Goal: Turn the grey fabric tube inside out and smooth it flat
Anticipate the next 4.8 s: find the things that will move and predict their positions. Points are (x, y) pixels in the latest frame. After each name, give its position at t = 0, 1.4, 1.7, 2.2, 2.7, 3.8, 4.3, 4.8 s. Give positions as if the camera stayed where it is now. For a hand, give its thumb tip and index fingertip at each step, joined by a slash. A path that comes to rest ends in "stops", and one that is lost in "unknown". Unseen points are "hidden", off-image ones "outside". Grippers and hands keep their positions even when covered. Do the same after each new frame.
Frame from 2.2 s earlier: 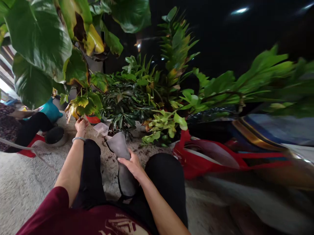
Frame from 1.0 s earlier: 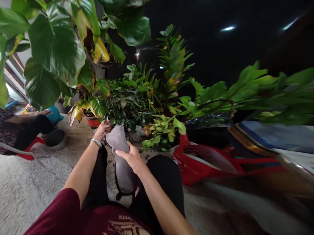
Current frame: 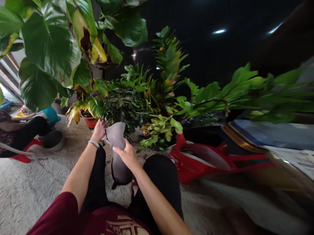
grey fabric cloth: (119, 153) (135, 126) (116, 164) (114, 163) (116, 155) (115, 165) (116, 146) (115, 141)
left hand: (101, 119)/(105, 121) (108, 125)/(105, 122) (108, 127)/(105, 122) (107, 126)/(104, 122) (107, 126)/(105, 122) (105, 124)/(104, 123) (101, 121)/(104, 123) unknown
right hand: (113, 146)/(116, 138) (134, 124)/(138, 121) (115, 149)/(117, 146) (110, 150)/(112, 146) (111, 146)/(113, 141) (110, 150)/(111, 146) (111, 144)/(113, 136) (111, 139)/(113, 130)

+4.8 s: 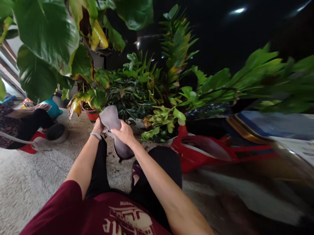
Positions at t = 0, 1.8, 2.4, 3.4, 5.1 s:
grey fabric cloth: (117, 132) (112, 122) (116, 116) (117, 118) (112, 117)
right hand: (112, 130)/(115, 122) (109, 127)/(112, 119) (113, 119)/(116, 114) (114, 122)/(117, 116) (109, 120)/(113, 112)

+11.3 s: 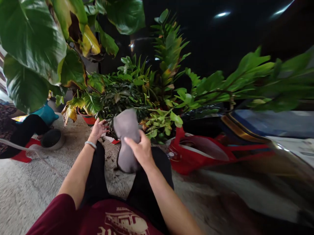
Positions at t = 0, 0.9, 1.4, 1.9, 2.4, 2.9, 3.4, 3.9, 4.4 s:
grey fabric cloth: (128, 141) (120, 157) (114, 146) (113, 139) (124, 136) (132, 127) (110, 122) (110, 136) (89, 115)
left hand: (99, 118)/(107, 120) (109, 123)/(109, 123) (106, 125)/(106, 123) (108, 126)/(107, 125) (110, 127)/(110, 123) (113, 124)/(113, 123) (108, 128)/(108, 128) (111, 141)/(109, 134) (92, 115)/(85, 109)
right hand: (125, 137)/(130, 130) (120, 143)/(120, 141) (109, 142)/(111, 135) (109, 137)/(111, 129) (123, 131)/(126, 129) (132, 123)/(135, 122) (108, 125)/(111, 119) (110, 147)/(111, 131) (129, 120)/(130, 118)

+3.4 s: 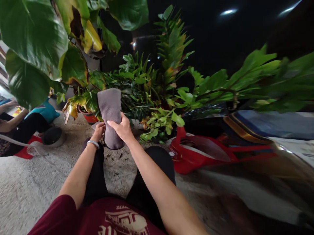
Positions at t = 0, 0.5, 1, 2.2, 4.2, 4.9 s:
grey fabric cloth: (111, 119) (111, 134) (90, 113) (94, 111) (96, 119) (94, 113)
left hand: (109, 126)/(109, 126) (112, 139)/(109, 132) (93, 112)/(86, 106) (98, 114)/(91, 104) (96, 123)/(92, 111) (94, 118)/(91, 110)
right hand: (109, 123)/(112, 117) (110, 144)/(112, 129) (130, 118)/(131, 116) (129, 125)/(131, 127) unknown

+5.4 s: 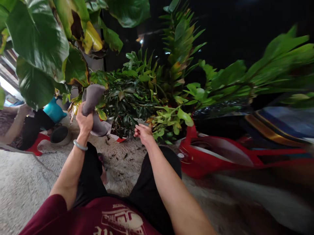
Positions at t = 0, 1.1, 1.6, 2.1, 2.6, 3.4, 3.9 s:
grey fabric cloth: (93, 110) (100, 113) (119, 108) (125, 122) (113, 125) (102, 115) (100, 109)
left hand: (92, 116)/(89, 108) (100, 118)/(95, 109) (119, 116)/(116, 104) (122, 124)/(125, 110) (110, 127)/(110, 115) (102, 118)/(99, 108) (101, 114)/(97, 104)

